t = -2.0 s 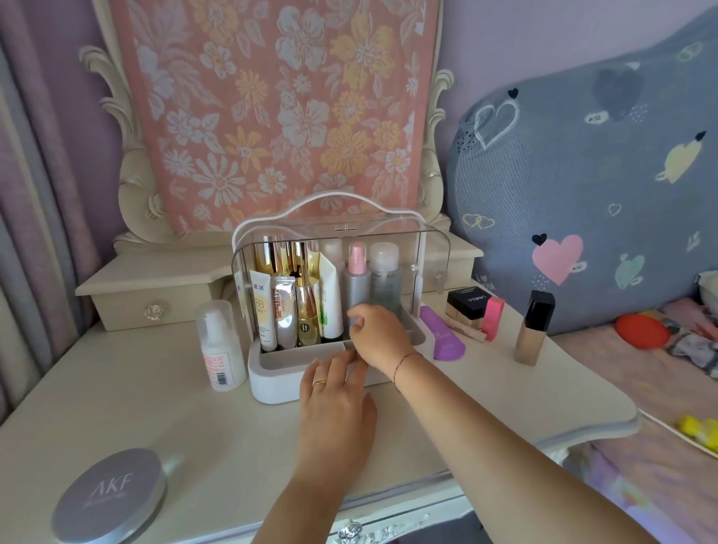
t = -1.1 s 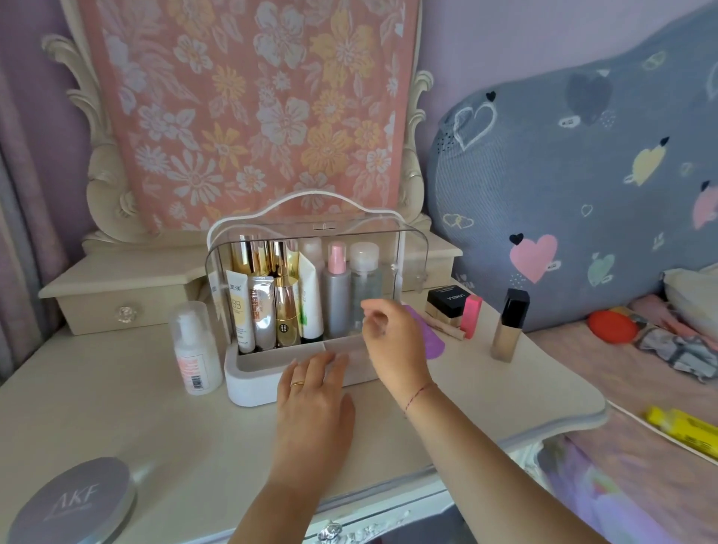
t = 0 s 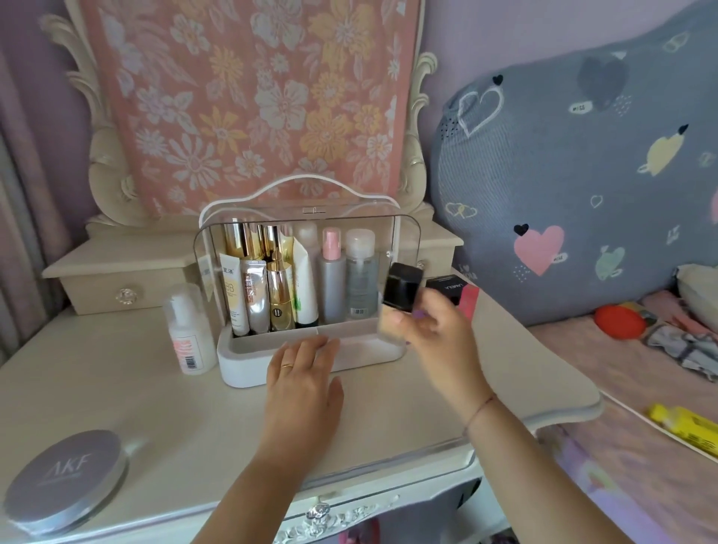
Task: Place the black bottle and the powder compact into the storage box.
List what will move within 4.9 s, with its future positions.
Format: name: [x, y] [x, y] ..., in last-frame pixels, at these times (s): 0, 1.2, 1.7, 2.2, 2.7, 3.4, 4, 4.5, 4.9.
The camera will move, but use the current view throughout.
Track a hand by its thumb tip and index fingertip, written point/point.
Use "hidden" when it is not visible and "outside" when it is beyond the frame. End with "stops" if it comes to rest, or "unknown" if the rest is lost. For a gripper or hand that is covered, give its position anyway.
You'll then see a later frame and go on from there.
foundation bottle with black cap: [398, 303] [325, 286] [326, 288] [328, 297] stops
round gray powder compact: [65, 479] [65, 479] [65, 479] [65, 479] [65, 479] [65, 479] [189, 397] [361, 294] [360, 300]
left hand: [328, 388]/[331, 349] [329, 385]/[331, 347] [328, 387]/[332, 348] [330, 386]/[332, 348] [328, 385]/[334, 346] [91, 502]/[8, 419] [207, 439]/[158, 365] [333, 367]/[323, 327] [326, 371]/[326, 335]
right hand: [390, 313]/[391, 302] [331, 298]/[340, 279] [335, 304]/[342, 282] [336, 304]/[349, 294] [346, 309]/[349, 302] [89, 499]/[130, 410] [192, 400]/[200, 366] [371, 292]/[361, 264] [378, 290]/[358, 266]

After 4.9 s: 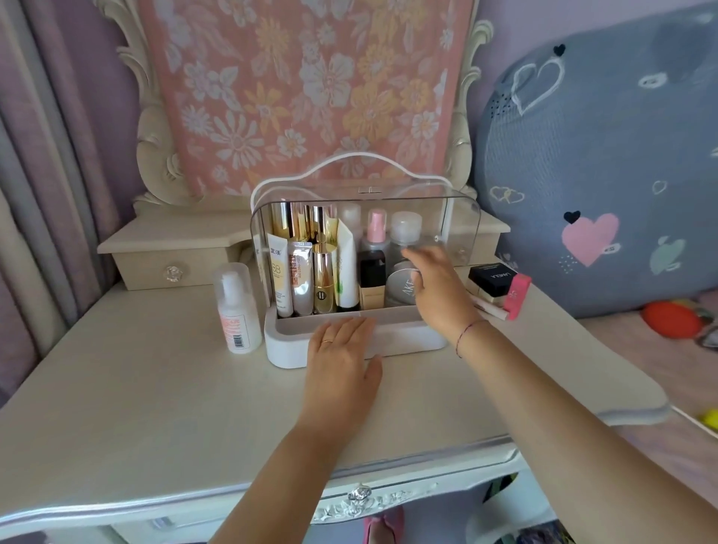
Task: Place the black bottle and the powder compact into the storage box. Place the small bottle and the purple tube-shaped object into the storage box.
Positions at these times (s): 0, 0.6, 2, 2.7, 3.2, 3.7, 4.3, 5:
small white pump bottle with clear cap: [238, 308] [238, 308] [238, 308] [241, 304] [256, 318] [290, 284] [293, 300] [291, 297]
left hand: [372, 357]/[372, 321] [369, 357]/[372, 320] [366, 341]/[367, 308] [260, 322]/[246, 309] [286, 352]/[263, 331] [313, 307]/[295, 289] [306, 316]/[276, 300] [306, 315]/[278, 304]
right hand: [425, 276]/[404, 251] [436, 279]/[421, 256] [415, 295]/[421, 283] [338, 338]/[336, 341] [334, 341]/[333, 337] [336, 338]/[338, 315] [340, 337]/[341, 316] [462, 327]/[452, 297]

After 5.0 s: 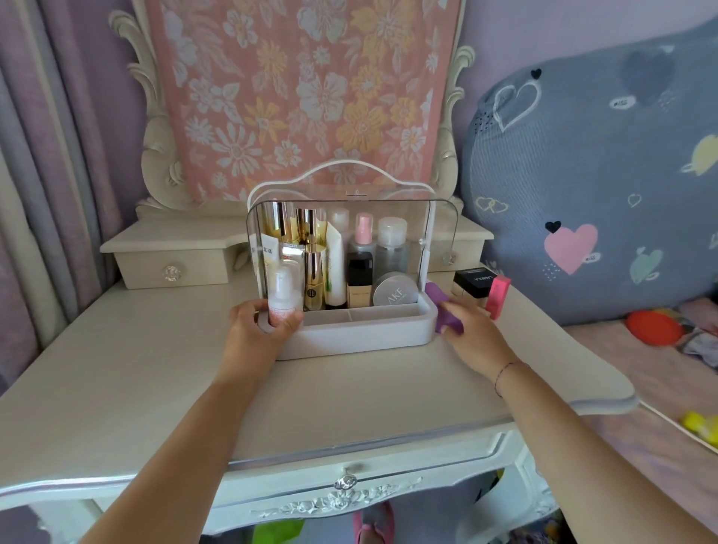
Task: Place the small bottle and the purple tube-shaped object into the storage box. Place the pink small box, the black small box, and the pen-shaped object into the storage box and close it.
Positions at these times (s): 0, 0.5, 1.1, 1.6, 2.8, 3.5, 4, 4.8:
purple sunscreen tube: [443, 310] [443, 301] [469, 298] [460, 309] [323, 288] stops
small pink box: [497, 296] [497, 296] [497, 296] [497, 296] [497, 296] [498, 290] [499, 290] [429, 281]
right hand: [445, 325]/[436, 297] [434, 317]/[441, 306] [476, 269]/[481, 291] [450, 325]/[452, 308] [320, 314]/[327, 298] [477, 289]/[496, 289] [483, 296]/[491, 289] [423, 280]/[449, 269]

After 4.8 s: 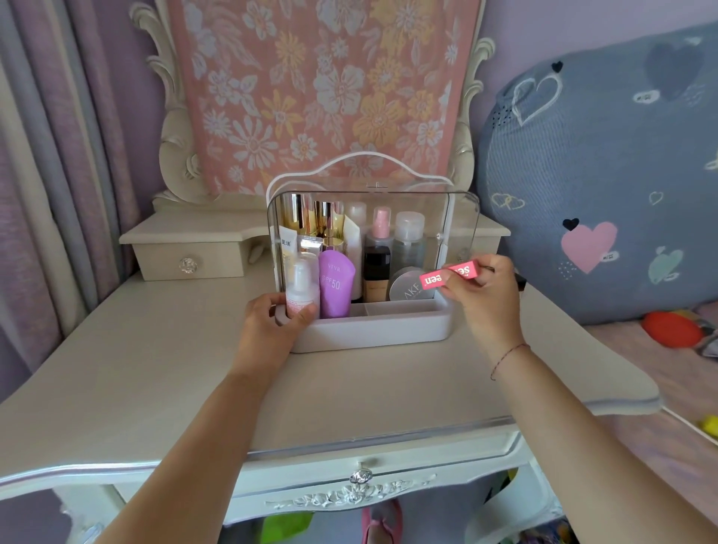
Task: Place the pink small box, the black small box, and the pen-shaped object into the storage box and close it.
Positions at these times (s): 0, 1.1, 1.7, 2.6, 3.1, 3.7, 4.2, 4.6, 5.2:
purple sunscreen tube: [335, 283] [335, 283] [335, 283] [339, 282] [351, 281] stops
small pink box: [449, 275] [384, 296] stops
small square black box: [519, 283] [519, 283] [519, 283] [519, 283] [519, 283] [519, 283] [506, 281] [499, 280] [519, 262]
right hand: [442, 274]/[469, 263] [379, 307]/[375, 291] [381, 309]/[374, 296] [358, 264]/[351, 259] [373, 254]/[366, 249] [379, 260]/[372, 255] [468, 272]/[464, 278] [485, 284]/[523, 273] [499, 283]/[525, 255]

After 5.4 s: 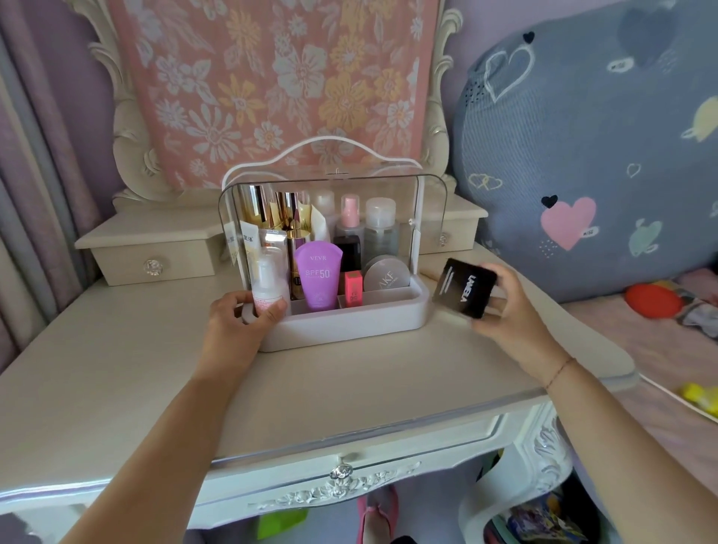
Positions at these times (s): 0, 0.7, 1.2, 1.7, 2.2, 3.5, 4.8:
small square black box: [464, 288] [466, 306] [422, 276] [392, 275] [387, 283] stops
beige cosmetic pen: [427, 276] [427, 276] hidden hidden hidden [447, 314] [295, 278]
right hand: [472, 321]/[475, 268] [468, 312]/[479, 269] [431, 281]/[436, 242] [402, 276]/[409, 245] [396, 295]/[398, 267] [455, 315]/[450, 325] [298, 287]/[304, 292]

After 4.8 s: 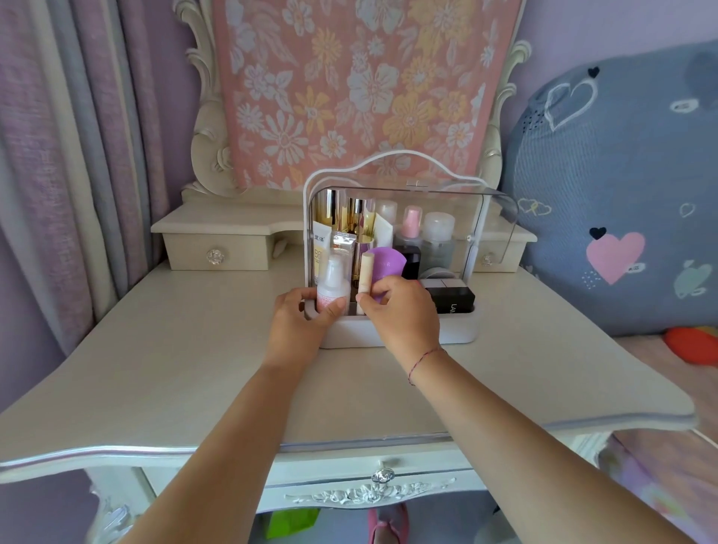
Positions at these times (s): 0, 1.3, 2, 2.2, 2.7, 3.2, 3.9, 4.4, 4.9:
white storage box with clear lid: [395, 260] [401, 263] [396, 266] [394, 266] [393, 264] [343, 262] [238, 256] [208, 253] [209, 254]
left hand: [341, 298]/[322, 294] [315, 225]/[313, 217] [327, 284]/[312, 273] [335, 300]/[336, 291] [333, 301]/[321, 299] [273, 297]/[262, 290] [156, 294]/[156, 273] [122, 289]/[113, 268] [123, 290]/[106, 271]
right hand: [361, 289]/[365, 295] [516, 227]/[506, 219] [481, 291]/[475, 275] [462, 301]/[472, 277] [458, 309]/[469, 277] [408, 309]/[418, 276] [309, 321]/[320, 276] [278, 318]/[289, 273] [277, 323]/[297, 276]

